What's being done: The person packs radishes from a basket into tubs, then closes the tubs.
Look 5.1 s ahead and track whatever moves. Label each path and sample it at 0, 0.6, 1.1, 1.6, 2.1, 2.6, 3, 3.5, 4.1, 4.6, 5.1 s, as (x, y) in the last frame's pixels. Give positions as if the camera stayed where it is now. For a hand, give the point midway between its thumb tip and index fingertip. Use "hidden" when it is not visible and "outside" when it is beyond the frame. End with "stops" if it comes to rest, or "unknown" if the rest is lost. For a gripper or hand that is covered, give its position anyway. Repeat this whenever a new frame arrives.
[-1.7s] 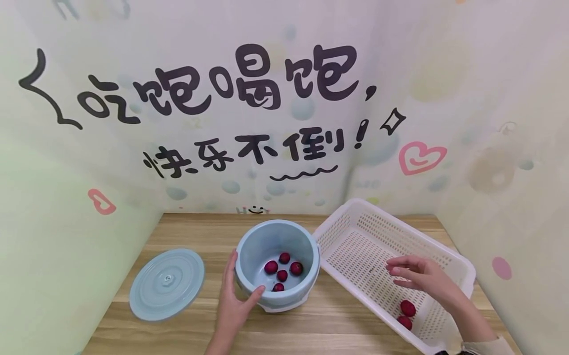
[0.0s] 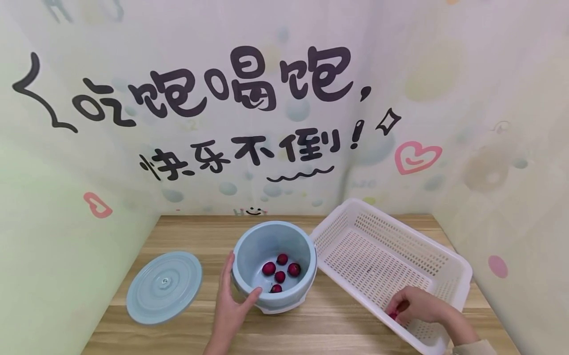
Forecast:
red radish: (394, 316) (389, 308) (386, 294) (384, 282) (374, 268) (355, 258) (339, 254) (313, 252) (293, 254) (283, 254) (286, 266)
right hand: (392, 319) (385, 306) (387, 292) (385, 280) (374, 266) (355, 256) (339, 252) (313, 251) (291, 251) (283, 250) (291, 249)

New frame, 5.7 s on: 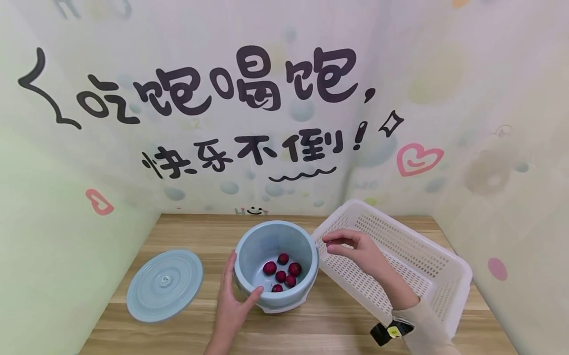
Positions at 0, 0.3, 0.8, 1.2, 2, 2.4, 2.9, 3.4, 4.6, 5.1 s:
red radish: (405, 308) (405, 308) (405, 308) (405, 308) (405, 308) (390, 309) (390, 310) (385, 309) (384, 295) (381, 291)
right hand: (324, 245) (344, 247) (376, 260) (391, 273) (388, 287) (386, 312) (386, 317) (383, 310) (382, 295) (381, 291)

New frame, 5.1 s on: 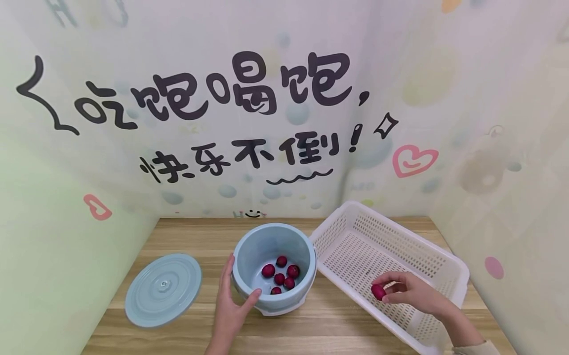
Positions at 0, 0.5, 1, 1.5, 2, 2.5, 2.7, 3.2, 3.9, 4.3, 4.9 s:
red radish: (378, 291) (375, 288) (367, 284) (356, 278) (340, 268) (316, 261) (308, 259) hidden hidden hidden hidden
left hand: (246, 270) (246, 270) (247, 270) (246, 270) (246, 270) (246, 270) (246, 270) (242, 269) (192, 262) (170, 270) (151, 283)
right hand: (378, 292) (373, 289) (366, 285) (355, 279) (337, 269) (315, 261) (306, 259) (287, 259) (241, 261) (207, 269) (194, 284)

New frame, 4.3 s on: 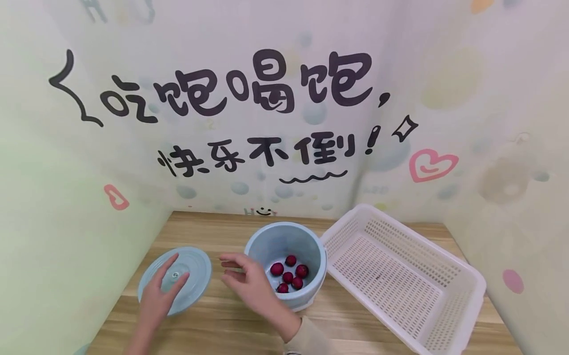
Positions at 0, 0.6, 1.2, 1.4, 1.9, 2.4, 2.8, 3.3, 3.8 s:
light blue round lid: (175, 279) (175, 279) (175, 279) (176, 279) (178, 280) (172, 265) (180, 247) (245, 238) hidden
left hand: (183, 263) (164, 274) (154, 278) (151, 280) (146, 285) (129, 276) (131, 256) (198, 246) unknown
right hand: (220, 263) (206, 278) (212, 281) (210, 283) (205, 286) (201, 275) (216, 260) (282, 251) unknown

